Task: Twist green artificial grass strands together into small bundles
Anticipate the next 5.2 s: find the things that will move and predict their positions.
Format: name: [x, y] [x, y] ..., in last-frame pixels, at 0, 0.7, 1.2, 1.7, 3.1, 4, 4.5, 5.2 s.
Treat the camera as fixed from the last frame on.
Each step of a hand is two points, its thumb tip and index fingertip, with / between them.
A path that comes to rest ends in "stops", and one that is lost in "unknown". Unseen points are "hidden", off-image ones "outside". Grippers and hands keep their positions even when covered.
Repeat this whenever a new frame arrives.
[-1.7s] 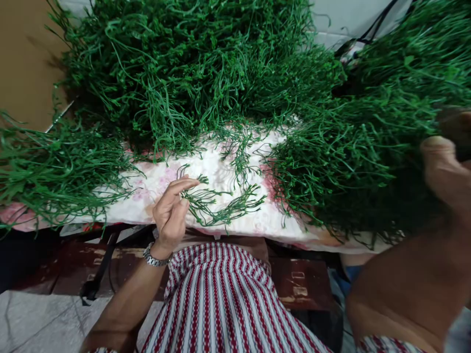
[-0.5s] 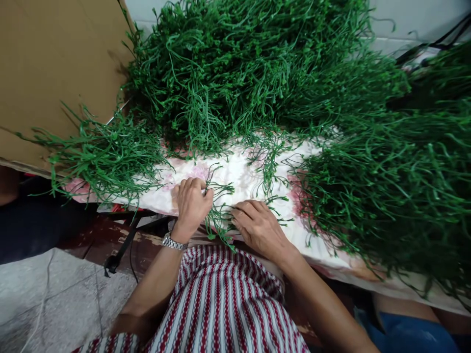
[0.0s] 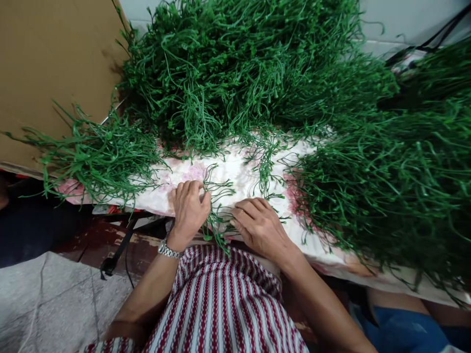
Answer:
branched green artificial grass sprig: [213, 211] [210, 211] [234, 218] [244, 234] [250, 235] [246, 235] [237, 247] [235, 293]
left hand: [205, 192]/[204, 190] [204, 190]/[204, 185] [225, 210]/[227, 211] [240, 226]/[244, 235] [248, 229]/[258, 226] [243, 228]/[245, 234] [237, 235]/[237, 242] [229, 274]/[227, 292]
right hand: [234, 220]/[231, 213] [230, 194]/[227, 194] [253, 225]/[250, 213] [244, 232]/[240, 219] [252, 235]/[254, 236] [249, 235]/[247, 233] [248, 247]/[250, 252] [264, 309]/[274, 318]

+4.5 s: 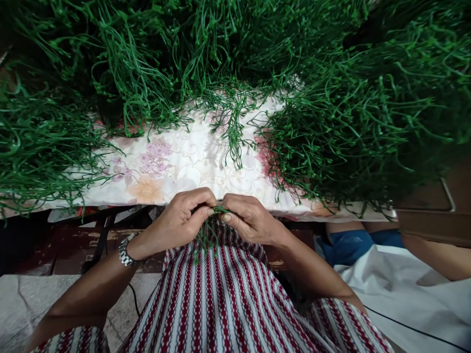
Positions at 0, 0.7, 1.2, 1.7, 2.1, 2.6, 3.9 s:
branched green artificial grass sprig: [213, 220] [214, 264] [196, 228] [201, 227] [204, 212] [208, 191] [206, 210]
small green artificial grass tuft: hidden hidden [240, 201] outside hidden hidden hidden
left hand: [211, 208]/[211, 215] [204, 250]/[203, 268] [210, 201]/[207, 201] [204, 194]/[202, 194] [206, 181]/[202, 178] [216, 172]/[216, 174] [212, 177]/[206, 178]
right hand: [222, 217]/[227, 221] [241, 273]/[254, 275] [234, 206]/[228, 206] outside unknown

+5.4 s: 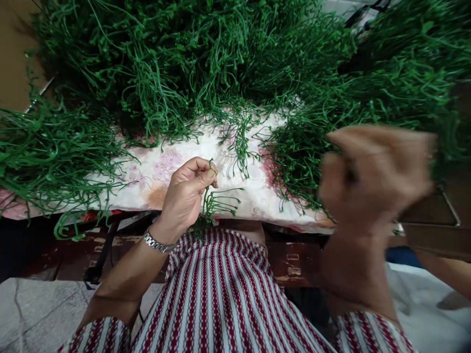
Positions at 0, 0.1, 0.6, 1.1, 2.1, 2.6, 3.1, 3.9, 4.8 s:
branched green artificial grass sprig: [209, 206] [211, 206] [219, 200] [219, 200] [215, 205] [217, 202] [219, 257] [199, 223] [204, 205]
small green artificial grass tuft: hidden hidden hidden hidden hidden hidden hidden [252, 203] [218, 195]
left hand: [219, 171]/[213, 172] [222, 172]/[216, 172] [215, 198]/[214, 200] [213, 200]/[213, 203] [208, 201]/[209, 205] [220, 205]/[217, 206] [216, 258]/[200, 263] [213, 210]/[202, 216] [217, 185]/[212, 187]
right hand: [293, 176]/[292, 158] [249, 193]/[248, 176] [225, 198]/[224, 202] [222, 202]/[220, 194] [223, 206]/[221, 207] [227, 204]/[224, 205] [227, 259]/[232, 268] [246, 207]/[241, 214] [211, 201]/[207, 193]

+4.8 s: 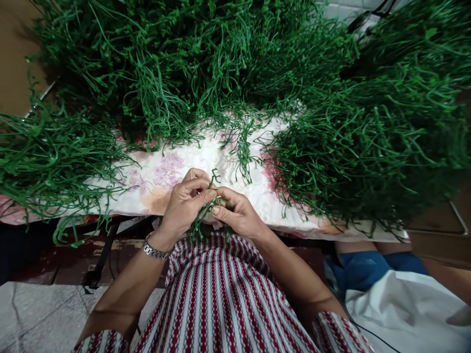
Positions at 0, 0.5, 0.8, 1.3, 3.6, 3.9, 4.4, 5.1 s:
branched green artificial grass sprig: [205, 212] [203, 213] [202, 216] [197, 211] hidden [194, 225] [185, 216] [218, 197]
small green artificial grass tuft: [219, 202] [221, 207] [216, 216] [234, 194] [293, 227] hidden hidden hidden
left hand: [218, 191]/[213, 193] [208, 190]/[205, 194] [213, 196]/[205, 202] [204, 187]/[200, 193] unknown
right hand: [212, 208]/[207, 199] [211, 209]/[212, 212] [208, 223]/[213, 230] [237, 196]/[230, 199] [295, 219]/[286, 221] outside outside [216, 205]/[216, 211]

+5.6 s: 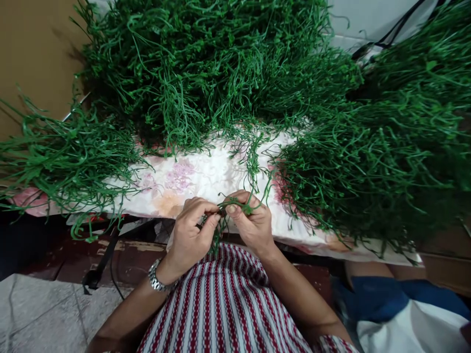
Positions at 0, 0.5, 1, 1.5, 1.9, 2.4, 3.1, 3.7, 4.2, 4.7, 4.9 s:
branched green artificial grass sprig: [222, 212] [220, 219] [218, 212] [217, 217] [215, 221] [217, 228] [212, 215] [214, 225] [217, 251] [203, 235] [203, 231]
left hand: [216, 214]/[218, 214] [211, 210]/[215, 209] [213, 212]/[212, 215] [211, 217]/[207, 222] [206, 219]/[206, 225] [211, 227]/[213, 234] [211, 211]/[208, 214] [204, 230]/[205, 240] [207, 245]/[204, 253] [204, 229]/[195, 244] [203, 226]/[193, 239]
right hand: [228, 203]/[230, 207] [223, 204]/[220, 209] [218, 207]/[217, 208] [211, 225]/[205, 201] [215, 218]/[215, 219] [216, 226]/[216, 228] [204, 230]/[205, 214] [213, 230]/[211, 233] [213, 248]/[224, 256] [209, 240]/[213, 251] [210, 235]/[212, 245]

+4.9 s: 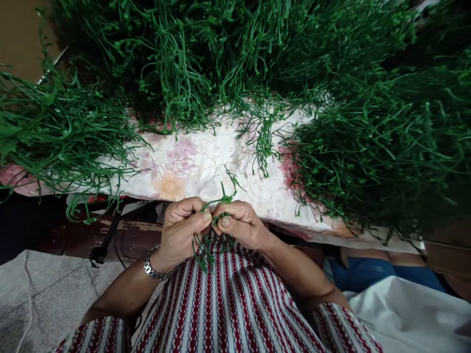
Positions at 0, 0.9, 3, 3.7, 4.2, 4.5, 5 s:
branched green artificial grass sprig: [210, 218] [216, 215] [209, 187] [205, 212] [207, 215] [210, 205] [208, 220]
left hand: [211, 212]/[200, 225] [217, 216]/[202, 229] [209, 183]/[216, 183] [205, 194]/[199, 203] [210, 199]/[199, 211] [208, 191]/[202, 201] [193, 191]/[187, 201]
right hand: [220, 224]/[220, 233] [220, 224]/[228, 234] [209, 208]/[215, 202] [212, 215]/[213, 220] [219, 222]/[224, 227] [216, 204]/[214, 199] [217, 240]/[224, 249]

